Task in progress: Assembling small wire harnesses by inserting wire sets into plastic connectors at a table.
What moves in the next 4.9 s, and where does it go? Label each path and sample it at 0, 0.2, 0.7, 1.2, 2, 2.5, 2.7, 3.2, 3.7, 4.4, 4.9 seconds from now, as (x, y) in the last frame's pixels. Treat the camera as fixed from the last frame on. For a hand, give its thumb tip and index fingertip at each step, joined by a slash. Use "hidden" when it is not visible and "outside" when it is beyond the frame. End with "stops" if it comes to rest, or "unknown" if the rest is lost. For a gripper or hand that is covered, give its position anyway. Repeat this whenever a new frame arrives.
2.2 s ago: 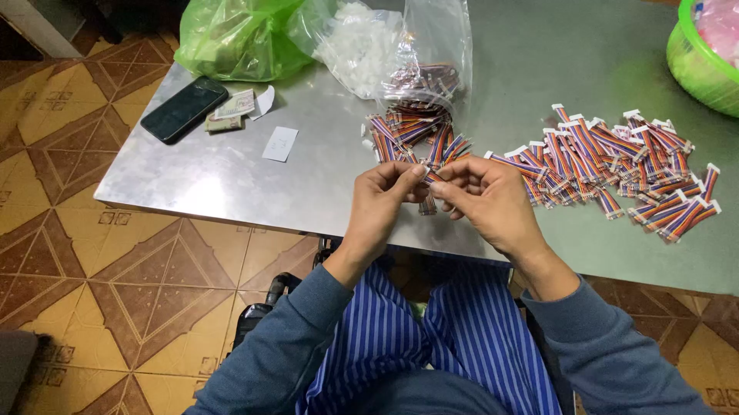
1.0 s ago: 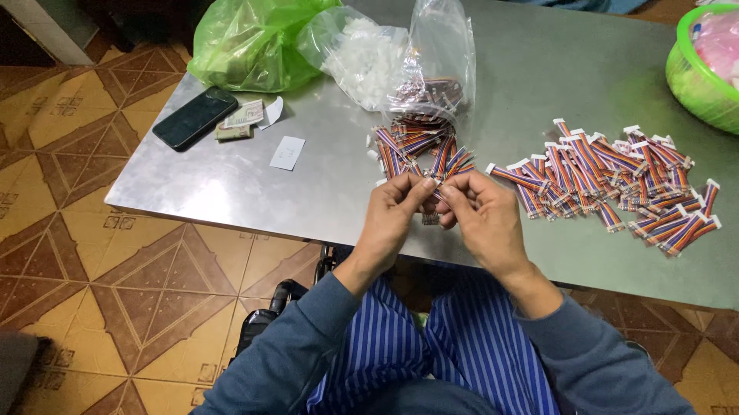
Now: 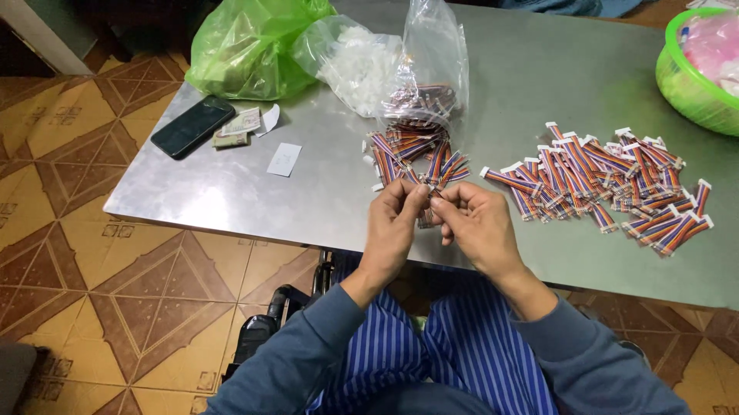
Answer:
multicolored ribbon wire set: (438, 197) (434, 195) (471, 175) (472, 175) (501, 179) (519, 181) (519, 181) (519, 181) (519, 181) (519, 181) hidden
multicolored ribbon wire set: hidden hidden hidden (405, 185) (393, 172) (429, 196) (435, 199) (450, 217) (448, 227) (435, 196) (462, 183)
small white plastic connector: (427, 189) (420, 187) (459, 160) (461, 159) (486, 162) (502, 164) (502, 164) (502, 164) (502, 164) (502, 164) hidden
left hand: (426, 185)/(429, 200) (414, 181)/(416, 195) (416, 221)/(419, 218) (383, 199)/(388, 194) (381, 187)/(390, 172) (442, 202)/(422, 170) (445, 214)/(430, 172) (443, 203)/(439, 181) (444, 199)/(441, 196) (431, 188)/(430, 193) (370, 182)/(382, 169)
right hand: (432, 200)/(432, 206) (423, 206)/(424, 223) (465, 173)/(463, 184) (466, 173)/(463, 186) (481, 175)/(477, 168) (431, 199)/(436, 196) (437, 193)/(443, 199) (438, 195)/(449, 204) (431, 217)/(439, 218) (428, 198)/(427, 200) (454, 179)/(458, 185)

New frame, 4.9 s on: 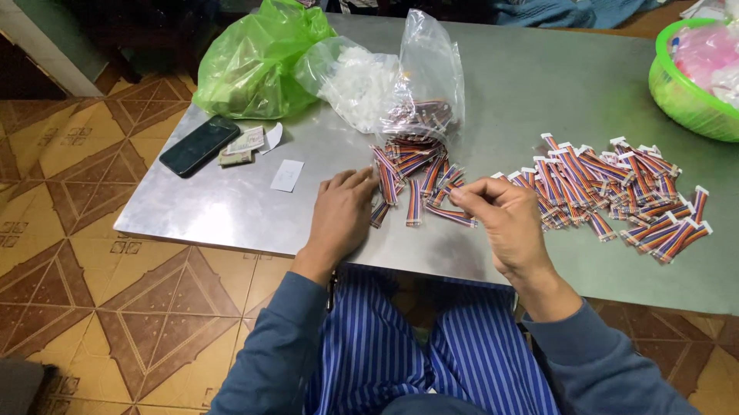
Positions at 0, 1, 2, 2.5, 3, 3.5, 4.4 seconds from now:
multicolored ribbon wire set: (457, 195) (452, 203) (451, 197) (451, 200) (452, 208) stops
left hand: (369, 195)/(380, 182) (380, 186)/(375, 174) (428, 191)/(432, 186) (431, 192)/(434, 185) (435, 195)/(438, 189) (435, 198)/(440, 191) (435, 205)/(436, 191)
right hand: (449, 191)/(453, 197) (443, 208)/(444, 209) (445, 206)/(445, 206) (454, 206)/(451, 208) (457, 212)/(455, 214) (454, 213)/(451, 216) (448, 211)/(455, 217)

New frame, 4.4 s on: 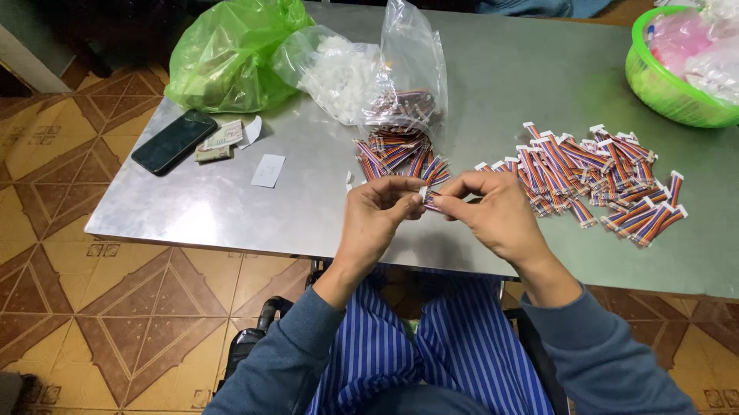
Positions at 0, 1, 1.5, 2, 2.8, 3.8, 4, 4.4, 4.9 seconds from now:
left hand: (420, 197)/(422, 182) (423, 196)/(424, 181) (420, 198)/(423, 185) (419, 199)/(420, 187) (417, 184)/(418, 188) (413, 184)/(416, 196) (416, 185)/(419, 197) (409, 179)/(416, 194) (410, 220)/(411, 207)
right hand: (433, 202)/(441, 208) (438, 197)/(436, 201) (431, 208)/(431, 209) (433, 204)/(430, 207) (428, 196)/(423, 196) (417, 202)/(418, 206) (419, 199)/(419, 207) (425, 193)/(426, 201) (442, 212)/(446, 197)

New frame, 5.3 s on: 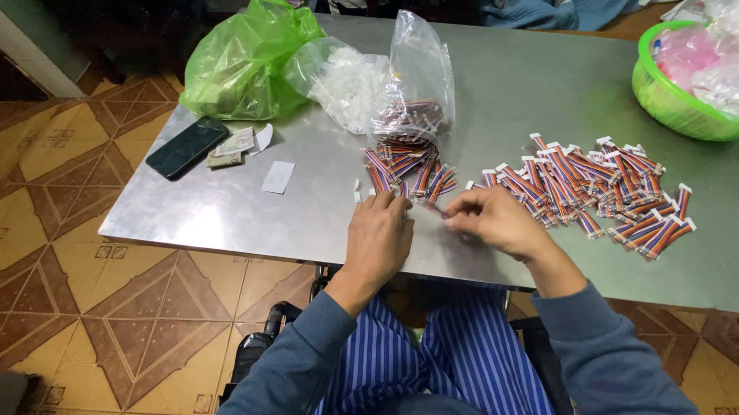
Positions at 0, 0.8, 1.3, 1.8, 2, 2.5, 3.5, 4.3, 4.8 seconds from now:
multicolored ribbon wire set: (439, 211) (428, 209) (437, 215) (439, 239) (445, 241) (430, 203) (443, 199) stops
small white plastic connector: (357, 196) (357, 196) (357, 196) (357, 196) (357, 196) (357, 196) hidden (423, 195) (426, 200)
left hand: (407, 225)/(407, 211) (436, 214)/(416, 181) (439, 226)/(433, 198) (434, 206)/(429, 202) (437, 207)/(433, 207) (428, 192)/(427, 193) (354, 195)/(346, 193) (418, 193)/(423, 185) (424, 196)/(425, 187)
right hand: (446, 228)/(443, 221) (426, 207)/(433, 208) (437, 200)/(447, 208) (422, 226)/(433, 227) (428, 227)/(437, 229) (421, 210)/(424, 211) (433, 202)/(435, 203) (438, 203)/(436, 206) (443, 204)/(441, 208)

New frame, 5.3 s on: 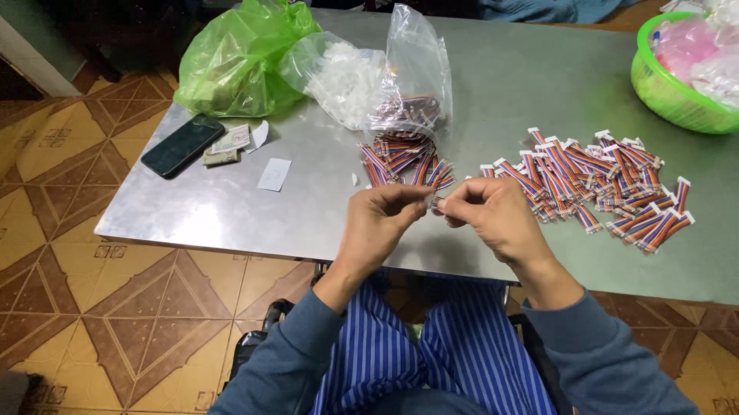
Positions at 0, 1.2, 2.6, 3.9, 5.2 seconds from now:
small white plastic connector: (430, 202) (424, 205) (422, 197) (419, 195) (438, 179)
left hand: (425, 203)/(429, 187) (418, 207)/(423, 191) (420, 189)/(421, 195) (416, 188)/(418, 203) (374, 202)/(380, 194)
right hand: (443, 208)/(442, 208) (433, 209)/(430, 205) (427, 202)/(424, 203) (420, 205)/(419, 210) (442, 190)/(441, 193)

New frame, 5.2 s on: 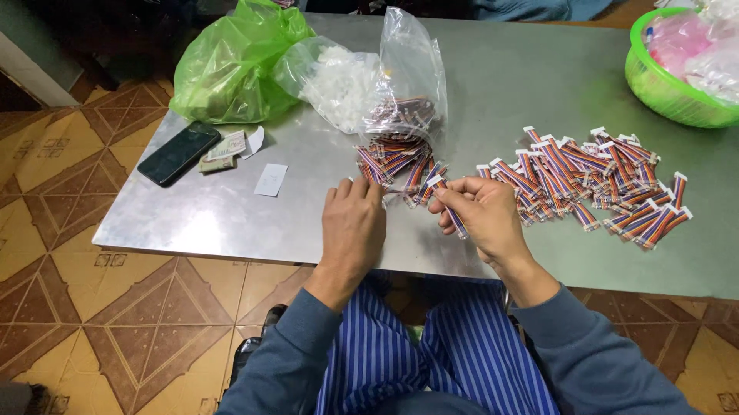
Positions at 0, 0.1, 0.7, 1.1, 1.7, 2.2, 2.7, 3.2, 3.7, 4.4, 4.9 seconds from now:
multicolored ribbon wire set: (450, 209) (451, 209) (472, 182) (478, 191) (496, 183) hidden hidden hidden hidden hidden hidden
multicolored ribbon wire set: (391, 195) (392, 190) (377, 189) (394, 195) (435, 211) (436, 229) (422, 200) (447, 186) (440, 194) stops
small white plastic connector: (434, 180) (435, 180) (453, 172) (462, 183) (480, 170) hidden hidden hidden hidden hidden hidden
small white plastic connector: (366, 192) (366, 192) (366, 192) (366, 192) (366, 192) (366, 192) (366, 192) (366, 192) (387, 192) (419, 193) (422, 196)
left hand: (372, 204)/(377, 196) (370, 204)/(375, 194) (373, 195)/(381, 187) (415, 204)/(400, 177) (437, 228)/(424, 186) (433, 199)/(429, 188) (419, 190)/(417, 191) (353, 183)/(353, 177) (370, 193)/(365, 186) (416, 190)/(420, 180) (420, 192)/(423, 183)
right hand: (438, 190)/(438, 194) (439, 191)/(439, 196) (459, 182)/(460, 182) (462, 175)/(465, 172) (425, 196)/(433, 195) (419, 211)/(429, 214) (415, 208)/(416, 205) (443, 184)/(445, 189) (432, 197)/(435, 197) (434, 201)/(432, 202) (441, 204)/(438, 206)

